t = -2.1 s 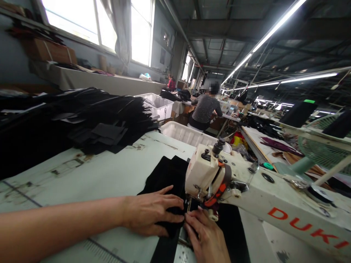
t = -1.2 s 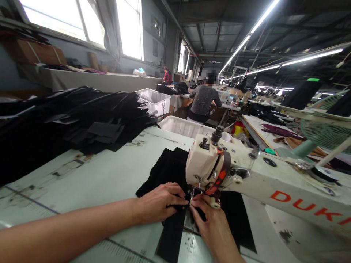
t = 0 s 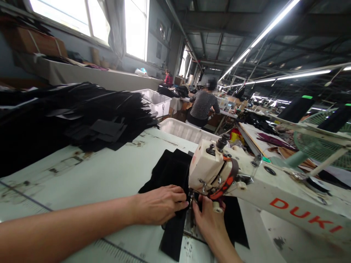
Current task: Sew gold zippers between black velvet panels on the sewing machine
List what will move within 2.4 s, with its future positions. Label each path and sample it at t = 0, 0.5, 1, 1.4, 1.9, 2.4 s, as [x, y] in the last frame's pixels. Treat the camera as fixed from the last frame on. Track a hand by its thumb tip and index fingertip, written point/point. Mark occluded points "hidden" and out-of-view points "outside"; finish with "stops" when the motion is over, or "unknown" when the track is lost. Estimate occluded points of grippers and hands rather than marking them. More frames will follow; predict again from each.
black velvet panel pair joined by a zipper: [185, 199] [186, 198] [187, 194] [187, 194] [188, 191] [187, 189]
left hand: [179, 212]/[188, 210] [177, 212]/[190, 209] [182, 208]/[191, 207] [182, 206]/[192, 206] [183, 202]/[193, 202] [180, 201]/[192, 201]
right hand: [195, 200]/[197, 197] [201, 212]/[196, 200] [199, 212]/[191, 200] [199, 207]/[190, 198] [200, 204]/[192, 196] [216, 201]/[208, 194]

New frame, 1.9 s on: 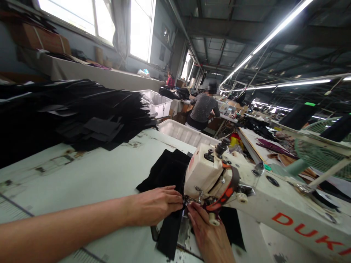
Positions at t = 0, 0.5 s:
right hand: [195, 214]/[187, 204] [212, 211]/[205, 203]

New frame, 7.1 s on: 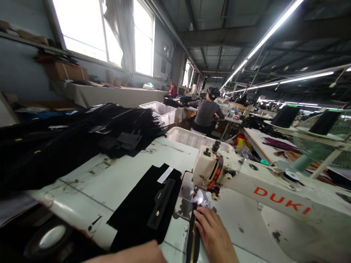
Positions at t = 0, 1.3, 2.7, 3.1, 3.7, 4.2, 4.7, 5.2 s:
black velvet panel with white label and leather tab: [147, 207] [159, 221] [165, 213] [167, 208] [169, 204] [168, 206] [165, 212] [171, 204]
gold zipper on black tape: [193, 237] [192, 240] [193, 232] [194, 228] [194, 223] [194, 224] [195, 230] [189, 250]
left hand: [182, 262]/outside [185, 213]/[194, 198] [188, 217]/[198, 206] [188, 212]/[198, 201] [186, 208]/[199, 198] [186, 211]/[197, 199] [188, 213]/[196, 202] [168, 217]/[176, 218]
right hand: [200, 222]/[193, 213] [198, 224]/[190, 212] [198, 227]/[193, 213] [198, 220]/[193, 207] [197, 215]/[194, 202] [198, 216]/[194, 203] [205, 218]/[196, 202] outside/[185, 253]

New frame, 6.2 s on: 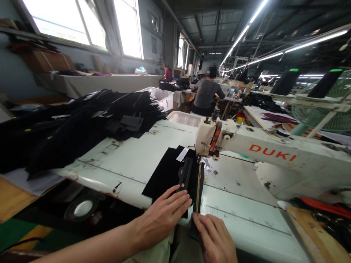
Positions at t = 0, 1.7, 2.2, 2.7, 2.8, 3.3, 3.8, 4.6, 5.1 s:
black velvet panel with white label and leather tab: [171, 175] hidden hidden [175, 161] [176, 162] [174, 164] [175, 164] [178, 152] [180, 150]
gold zipper on black tape: [198, 194] [197, 182] [198, 179] [198, 171] [199, 173] [198, 179] [199, 178] [199, 168] [198, 163]
right hand: [203, 231]/[193, 217] [213, 182]/[198, 171] [211, 177]/[196, 167] [208, 168]/[203, 168] [208, 168]/[202, 166] [207, 164]/[205, 166] [209, 164]/[206, 160] [207, 173]/[203, 166] [208, 174]/[199, 172]

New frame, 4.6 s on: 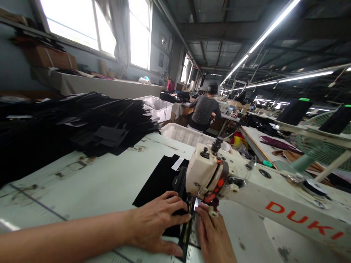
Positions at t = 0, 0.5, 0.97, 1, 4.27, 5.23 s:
black velvet panel with white label and leather tab: [163, 188] [167, 183] [168, 179] [168, 179] outside [225, 261]
gold zipper on black tape: [190, 216] [190, 208] [190, 202] [190, 202] outside [182, 259]
left hand: [182, 260]/[196, 221] [181, 253]/[193, 220] [183, 246]/[194, 211] [183, 245]/[194, 210] outside outside/[189, 237]
right hand: [201, 222]/[196, 209] [202, 230]/[190, 225] [202, 227]/[192, 214] [202, 227]/[192, 213] [187, 257]/[182, 236] [191, 248]/[187, 226]

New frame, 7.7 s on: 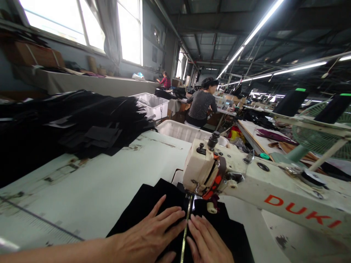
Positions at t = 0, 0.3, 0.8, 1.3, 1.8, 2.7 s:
black velvet panel with white label and leather tab: [222, 237] [221, 236] [222, 237] [220, 227] [220, 223] outside
gold zipper on black tape: [184, 237] [184, 237] [184, 239] [186, 231] [187, 227] [184, 261]
plain black velvet panel: [151, 223] [150, 223] [150, 225] [153, 219] [154, 216] [135, 261]
left hand: [167, 255]/[197, 227] [167, 257]/[196, 225] [164, 256]/[194, 228] [173, 236]/[193, 210] [175, 233]/[193, 208] outside
right hand: [193, 236]/[188, 223] [193, 236]/[188, 223] [193, 235]/[187, 220] [195, 219]/[189, 207] [194, 217]/[188, 204] outside

